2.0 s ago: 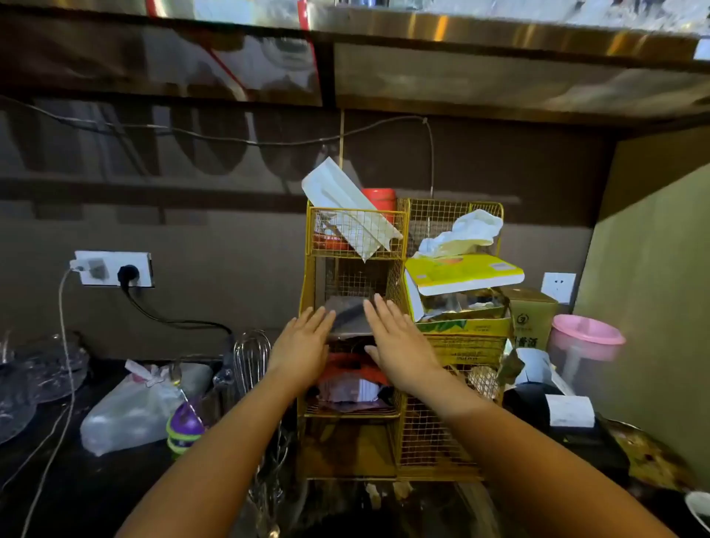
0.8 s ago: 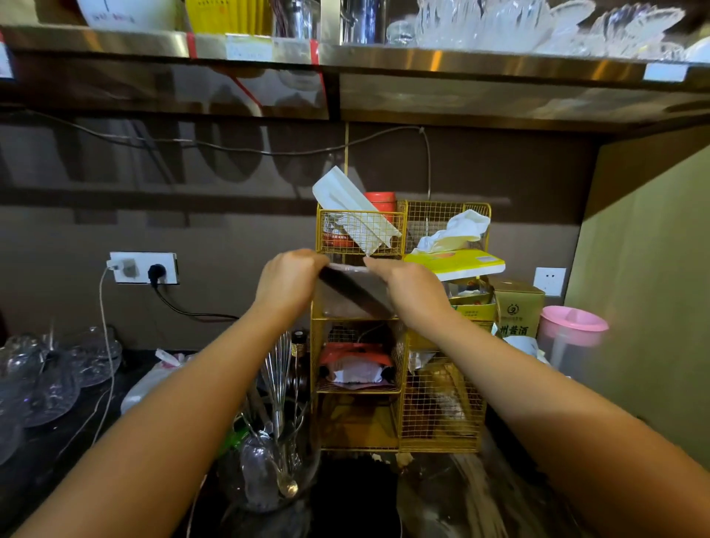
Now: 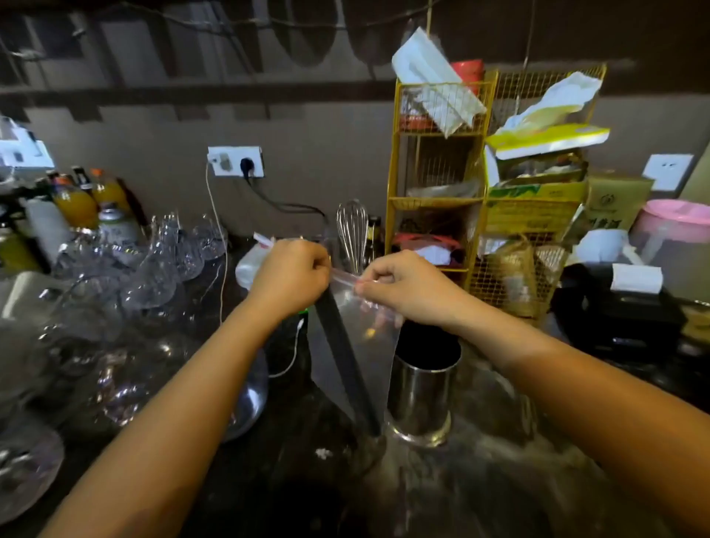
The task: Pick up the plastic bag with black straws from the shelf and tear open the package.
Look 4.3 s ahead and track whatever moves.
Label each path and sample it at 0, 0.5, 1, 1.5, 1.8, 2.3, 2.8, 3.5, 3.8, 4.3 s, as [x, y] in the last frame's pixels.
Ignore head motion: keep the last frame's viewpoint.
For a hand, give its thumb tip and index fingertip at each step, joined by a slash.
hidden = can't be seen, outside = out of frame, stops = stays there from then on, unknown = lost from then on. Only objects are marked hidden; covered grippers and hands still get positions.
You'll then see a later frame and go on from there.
clear plastic zip bag: [349, 349] [337, 435] [345, 419] [343, 425] [346, 428] [351, 406] [355, 399] [359, 398] [356, 398] [327, 392]
bundle of black straws: [345, 357] [329, 438] [339, 436] hidden hidden hidden hidden hidden hidden hidden
left hand: [315, 267]/[324, 273] [325, 350]/[327, 356] [340, 359]/[341, 335] [349, 366]/[347, 399] [356, 366]/[361, 400] [353, 359]/[352, 391] [354, 355]/[352, 384] [352, 361]/[356, 383] [350, 360]/[347, 388] [328, 352]/[325, 380]
right hand: [352, 285]/[357, 301] [341, 387]/[348, 404] [341, 381]/[354, 398] [329, 392]/[346, 409] [324, 399]/[343, 415] [329, 367]/[345, 395] [338, 362]/[353, 388] [350, 364]/[359, 389] [352, 360]/[369, 390] [333, 345]/[353, 354]

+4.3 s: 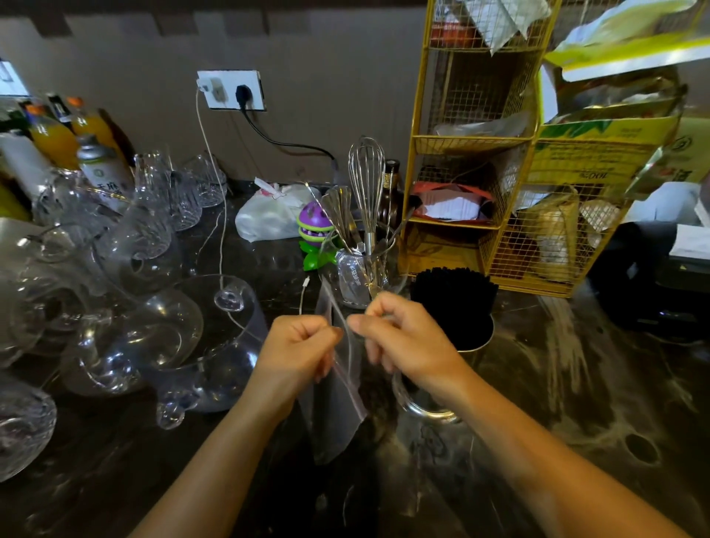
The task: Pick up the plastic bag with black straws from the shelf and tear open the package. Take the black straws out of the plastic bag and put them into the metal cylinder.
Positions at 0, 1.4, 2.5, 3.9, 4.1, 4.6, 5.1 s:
clear plastic zip bag: [335, 377] [343, 305] [397, 272] [495, 204] [500, 200] [516, 178] [507, 191]
bundle of black straws: hidden [347, 293] [366, 275] [452, 210] [458, 205] [483, 189] [484, 198]
left hand: [337, 326]/[333, 361] [331, 267]/[313, 281] [362, 277]/[379, 266] [459, 228]/[471, 197] [461, 220]/[475, 193] [472, 200]/[492, 183] [465, 214]/[487, 192]
right hand: [343, 319]/[368, 333] [394, 279]/[367, 282] [416, 276]/[396, 237] [488, 235]/[493, 209] [493, 231]/[500, 205] [512, 209]/[518, 193] [512, 217]/[516, 201]

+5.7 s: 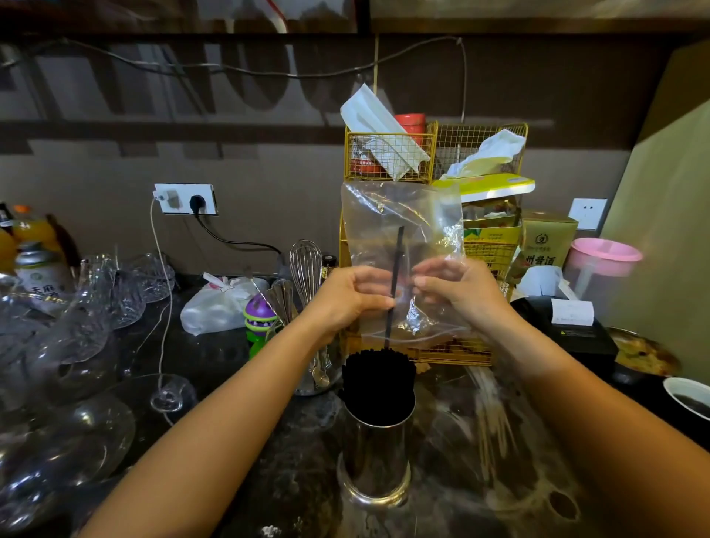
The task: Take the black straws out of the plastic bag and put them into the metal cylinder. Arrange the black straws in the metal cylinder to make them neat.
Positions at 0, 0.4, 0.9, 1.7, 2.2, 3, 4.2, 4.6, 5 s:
clear plastic zip bag: [403, 264] [415, 266] [399, 271] [252, 331] [257, 496] [273, 502] [291, 483] stops
small bunch of black straws: hidden hidden hidden hidden hidden hidden [377, 379] [380, 353] [392, 322]
left hand: [393, 304]/[402, 280] [406, 307]/[415, 287] [369, 304]/[377, 289] [222, 327]/[226, 341] [239, 506]/[217, 470] [259, 517]/[254, 479] [374, 373]/[371, 370] [378, 340]/[380, 338] [389, 281]/[398, 265]
right hand: [411, 282]/[412, 272] [419, 285]/[417, 276] [405, 289]/[407, 280] [310, 303]/[303, 327] [293, 471]/[307, 439] [281, 529]/[291, 479] [361, 387]/[370, 390] [363, 352]/[370, 355] [380, 295]/[384, 299]

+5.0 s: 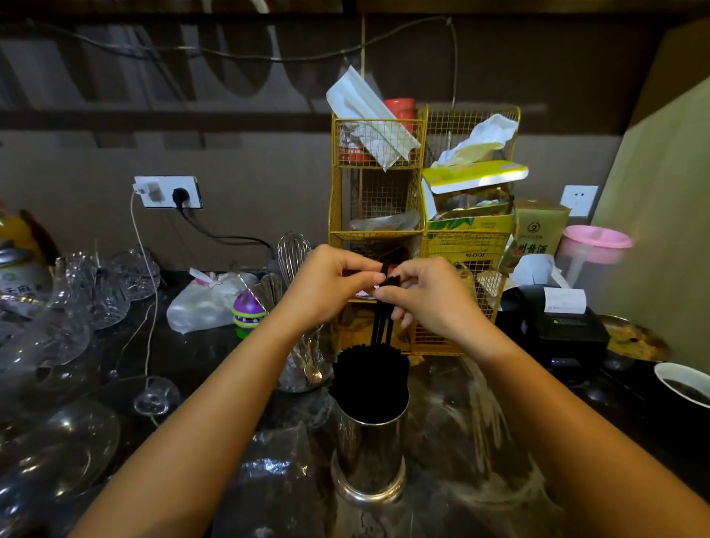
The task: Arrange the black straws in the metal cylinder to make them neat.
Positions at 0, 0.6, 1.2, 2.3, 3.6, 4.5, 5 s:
small bunch of black straws: [384, 316] [387, 228] [346, 220] [368, 369] hidden hidden hidden
small bunch of black straws: hidden hidden hidden hidden hidden [360, 376] [391, 332]
left hand: [379, 273]/[389, 257] [366, 252]/[370, 228] [340, 187]/[357, 184] [382, 369]/[382, 360] [336, 398]/[339, 373] [359, 372]/[356, 367] [389, 308]/[392, 311]
right hand: [370, 288]/[375, 292] [451, 207]/[450, 206] [400, 268]/[397, 275] [377, 356]/[372, 330] [342, 397]/[345, 382] [352, 376]/[356, 379] [375, 316]/[376, 320]

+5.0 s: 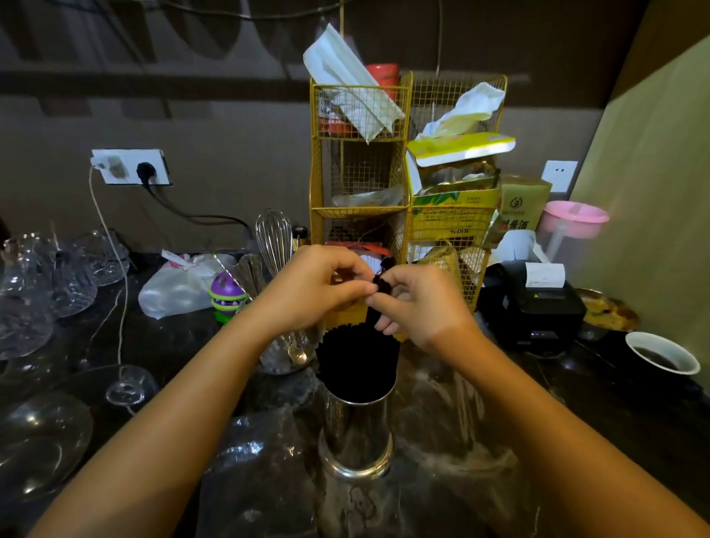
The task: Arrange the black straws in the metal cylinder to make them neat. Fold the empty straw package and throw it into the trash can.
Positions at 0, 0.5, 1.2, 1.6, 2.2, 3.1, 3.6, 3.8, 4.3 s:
small bunch of black straws: [379, 311] [403, 177] [345, 223] [357, 287] hidden hidden hidden hidden hidden
left hand: [378, 286]/[381, 288] [394, 248]/[408, 258] [336, 190]/[347, 186] [367, 286]/[378, 295] [368, 378]/[364, 336] [308, 358]/[289, 302] [238, 451]/[219, 399] [229, 504]/[222, 452] outside/[234, 507]
right hand: [362, 294]/[364, 298] [474, 134]/[473, 139] [397, 260]/[387, 266] [346, 232]/[345, 180] [347, 354]/[352, 314] [326, 357]/[338, 300] [231, 444]/[240, 365] [249, 491]/[251, 423] outside/[276, 497]

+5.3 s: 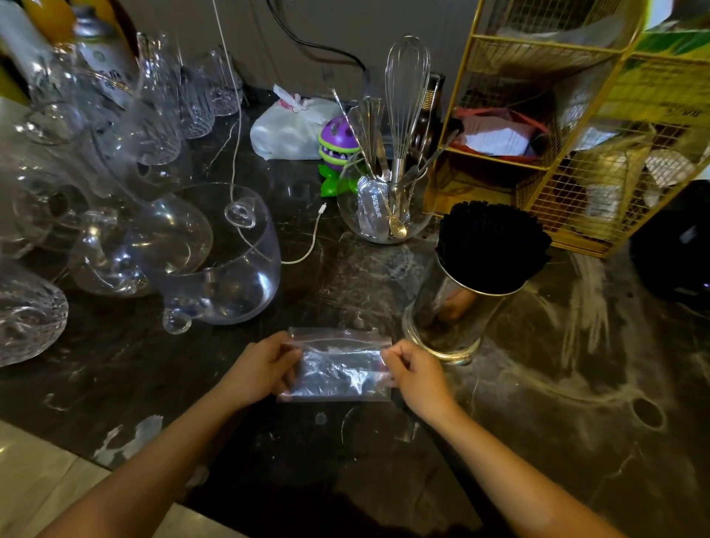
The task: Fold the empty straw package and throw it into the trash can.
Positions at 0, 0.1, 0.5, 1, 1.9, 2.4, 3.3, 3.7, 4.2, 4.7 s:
clear plastic zip bag: [338, 365] [336, 364] [337, 359] [336, 360] [331, 358] [329, 368] [346, 377] [465, 412] outside outside
left hand: [299, 349]/[304, 355] [299, 344]/[297, 352] [303, 355]/[296, 338] [310, 369]/[319, 341] [312, 357]/[313, 361] [310, 355]/[305, 355] [328, 372]/[337, 363] [445, 402]/[454, 390] outside outside
right hand: [379, 350]/[385, 369] [378, 346]/[384, 365] [374, 346]/[374, 338] [359, 369]/[350, 343] [349, 358]/[340, 349] [349, 356]/[362, 322] [361, 380]/[374, 378] [482, 418]/[504, 417] outside outside

